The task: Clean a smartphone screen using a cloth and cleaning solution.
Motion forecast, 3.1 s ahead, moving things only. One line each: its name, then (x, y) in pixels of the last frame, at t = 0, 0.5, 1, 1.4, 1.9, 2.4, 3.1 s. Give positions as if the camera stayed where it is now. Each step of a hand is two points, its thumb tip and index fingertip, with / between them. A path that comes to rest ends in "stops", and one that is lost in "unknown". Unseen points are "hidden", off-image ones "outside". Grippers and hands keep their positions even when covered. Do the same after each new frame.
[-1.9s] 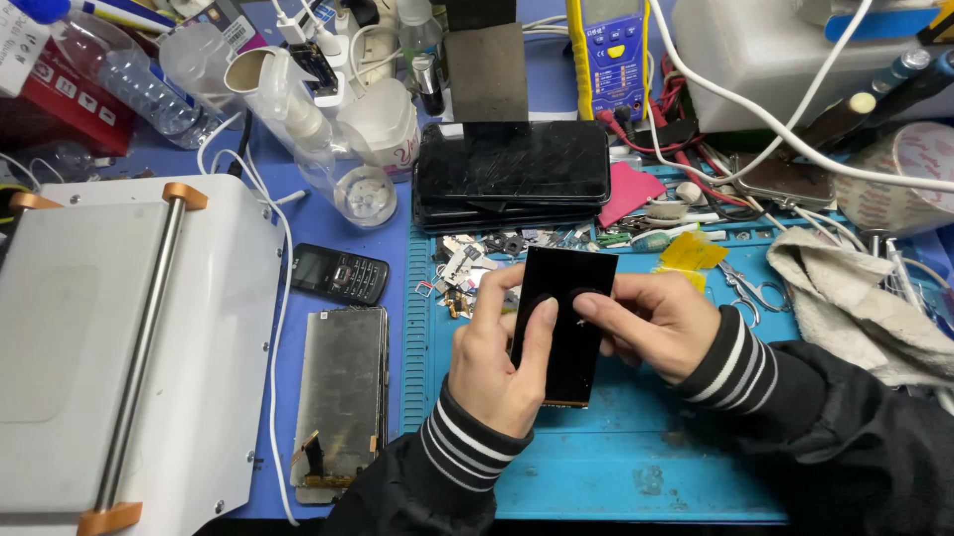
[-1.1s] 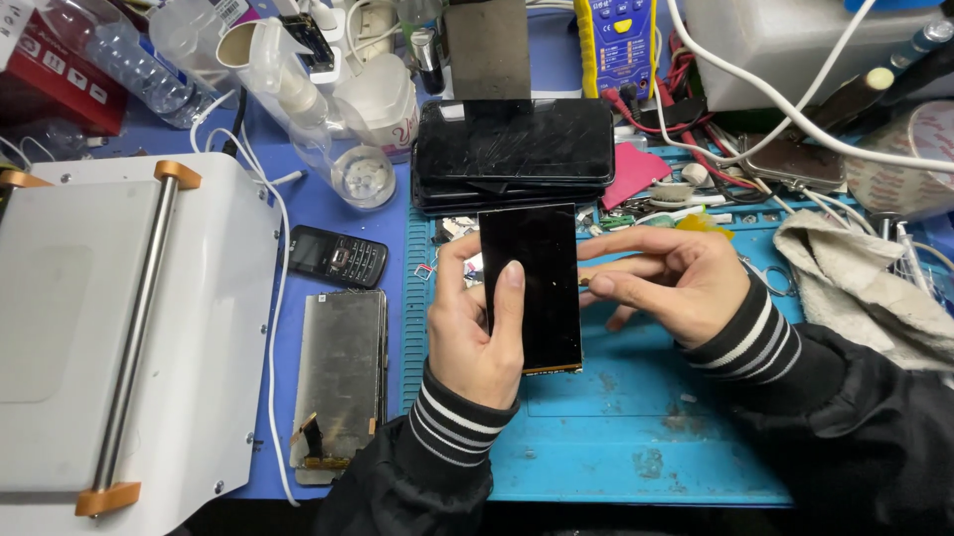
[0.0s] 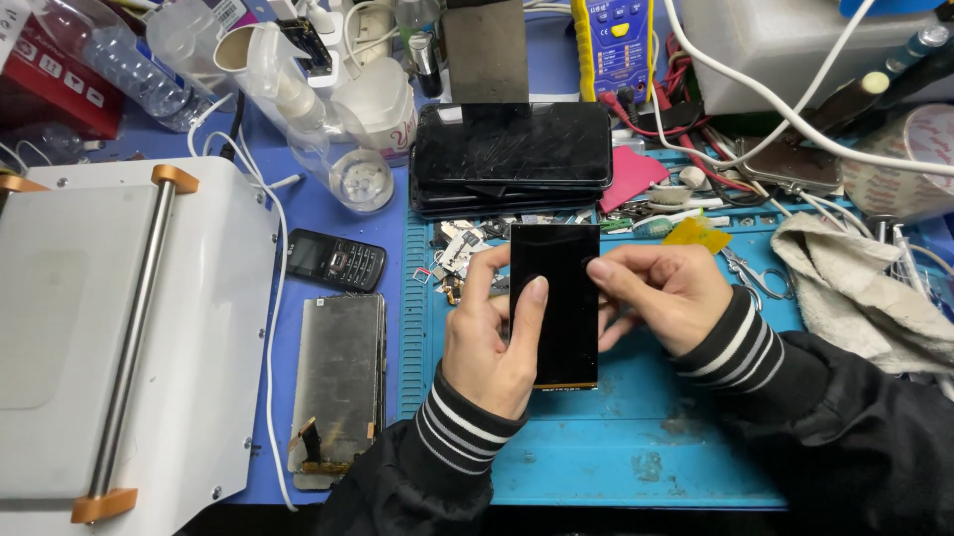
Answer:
black smartphone screen panel: (555, 305) (548, 304) (562, 308) (552, 252) (525, 248) (529, 255) (528, 244)
left hand: (538, 288)/(526, 254) (530, 285)/(516, 251) (548, 292)/(539, 245) (507, 271)/(450, 206) (503, 272)/(525, 263) (550, 312)/(541, 288) (556, 322)/(549, 294)
right hand: (600, 269)/(586, 290) (593, 307)/(577, 283) (628, 237)/(607, 228) (640, 221)/(628, 214) (583, 330)/(567, 310) (586, 332)/(570, 320) (599, 301)/(597, 300)

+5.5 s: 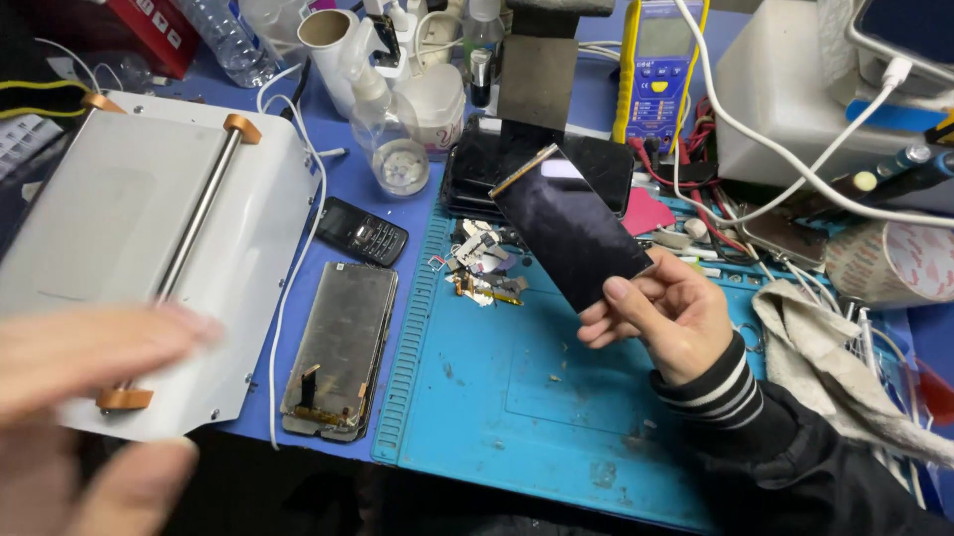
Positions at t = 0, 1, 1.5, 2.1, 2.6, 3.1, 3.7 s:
black smartphone screen panel: (572, 226) (488, 369) (485, 394) (485, 374) (452, 362) (446, 350) (441, 347)
left hand: (196, 439)/(165, 346) (514, 384)/(526, 328) (501, 393)/(521, 346) (500, 378)/(524, 337) (471, 370)/(498, 332) (463, 356)/(492, 320) (452, 350)/(481, 313)
right hand: (619, 293)/(618, 268) outside outside outside (560, 368)/(558, 348) (574, 345)/(579, 313) (558, 336)/(553, 334)

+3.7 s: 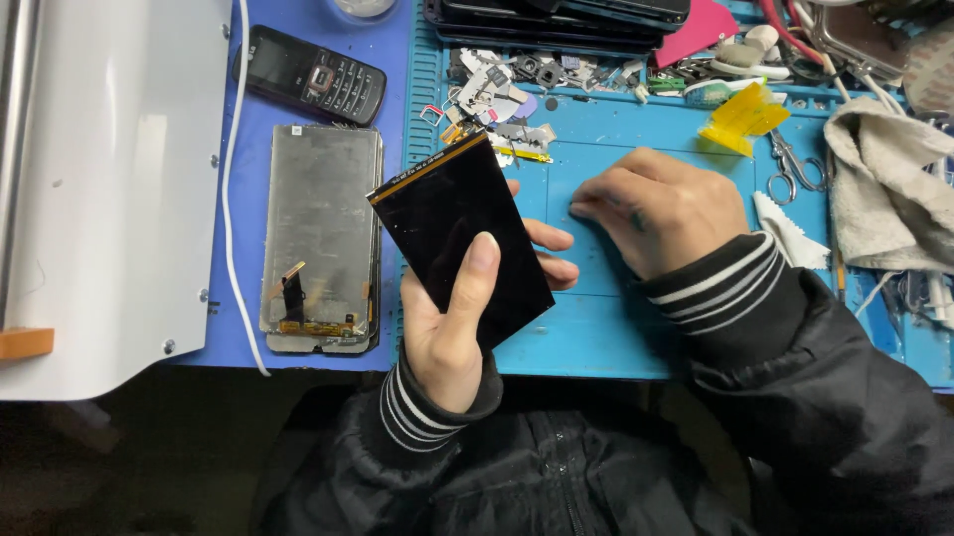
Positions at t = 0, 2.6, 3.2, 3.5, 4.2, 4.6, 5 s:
black smartphone screen panel: (461, 241) (662, 330) (590, 325) stops
small white cleaning cloth: (790, 235) (790, 235) (773, 242) (658, 275) (517, 211) (476, 192) (429, 127)
clear spray bottle: (364, 9) (364, 9) (364, 9) (364, 9) outside outside (619, 266)
left hand: (481, 244)/(508, 186) (686, 335)/(658, 269) (581, 287)/(596, 264) (667, 317)/(658, 213) (513, 215)/(498, 192) (452, 178)/(480, 174) (368, 179)/(439, 193)
right hand: (596, 207)/(591, 205) (871, 517)/(852, 512) (820, 244)/(846, 240) (725, 294)/(745, 238) outside unknown

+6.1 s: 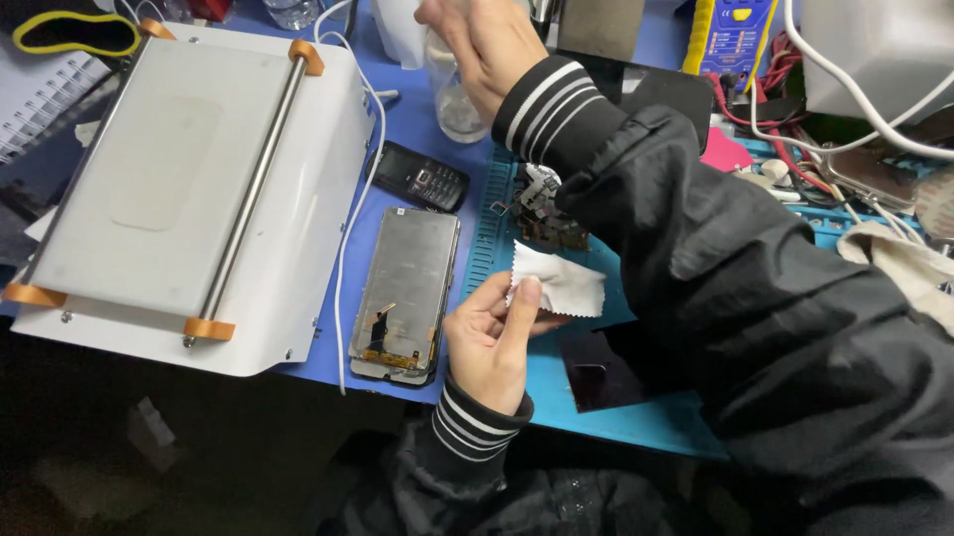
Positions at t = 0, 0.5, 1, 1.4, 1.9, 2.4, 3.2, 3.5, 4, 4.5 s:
black smartphone screen panel: (619, 366) (619, 366) (619, 366) (619, 366) (677, 357) (689, 359) (737, 393) (733, 388) (708, 388) (679, 346)
small white cleaning cloth: (558, 283) (557, 285) (561, 278) (669, 365) (832, 384) (814, 446) (820, 419) (805, 417) (758, 403) (817, 364)
clear spray bottle: (453, 82) (455, 79) (480, 136) (480, 136) (480, 136) (480, 136) (480, 136) (480, 136) hidden hidden
left hand: (533, 284)/(549, 273) (533, 286)/(545, 274) (535, 286)/(549, 270) (645, 389)/(658, 365) (690, 426)/(664, 309) (709, 380)/(671, 286) (644, 340)/(640, 301) (662, 354)/(658, 337) (652, 352)/(663, 340) (630, 321)/(646, 303)
right hand: (433, 13)/(432, 3) (433, 22)/(440, 26) unknown

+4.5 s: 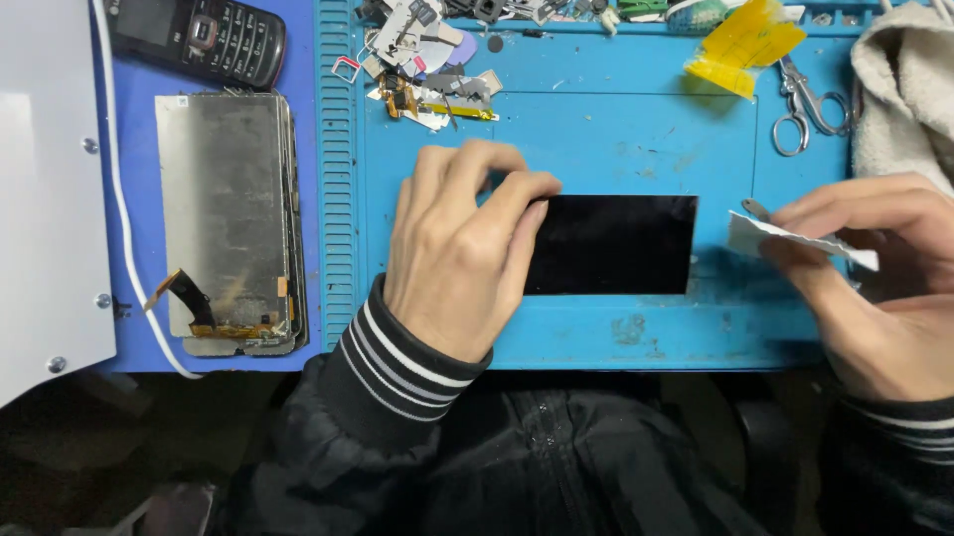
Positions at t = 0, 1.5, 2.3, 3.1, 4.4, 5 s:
small white cleaning cloth: (797, 241) (649, 252) (658, 264) (675, 255) (673, 256) (659, 206)
left hand: (532, 209)/(551, 181) (560, 291)/(553, 136) (561, 289)/(556, 138) (569, 286)/(559, 150) stops
right hand: (771, 248)/(814, 224) (641, 314)/(627, 245) (637, 328)/(639, 247) (639, 319)/(666, 233) (622, 336)/(665, 231) (607, 313)/(634, 216)

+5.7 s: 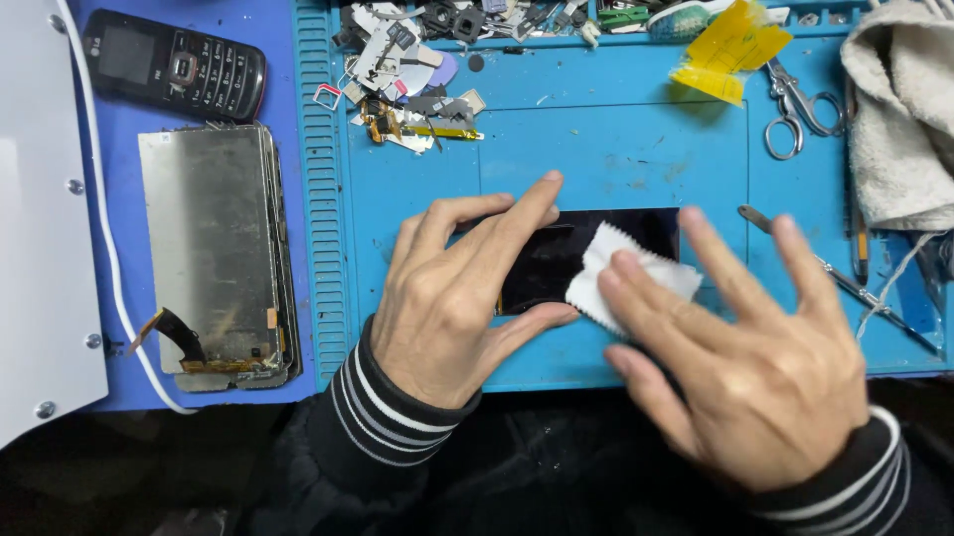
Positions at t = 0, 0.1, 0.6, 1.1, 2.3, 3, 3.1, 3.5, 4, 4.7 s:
small white cleaning cloth: (629, 280) (628, 221) (628, 231) (615, 238) (636, 220) (606, 275) (609, 217) (592, 278) (589, 274) (596, 248)
right hand: (603, 350)/(605, 262) (600, 325)/(611, 230) (615, 317)/(621, 224) (606, 323)/(609, 236) (607, 315)/(622, 220) (576, 357)/(584, 254) (568, 331)/(589, 226) (576, 355)/(570, 257) (563, 352)/(562, 253) (579, 322)/(570, 225)

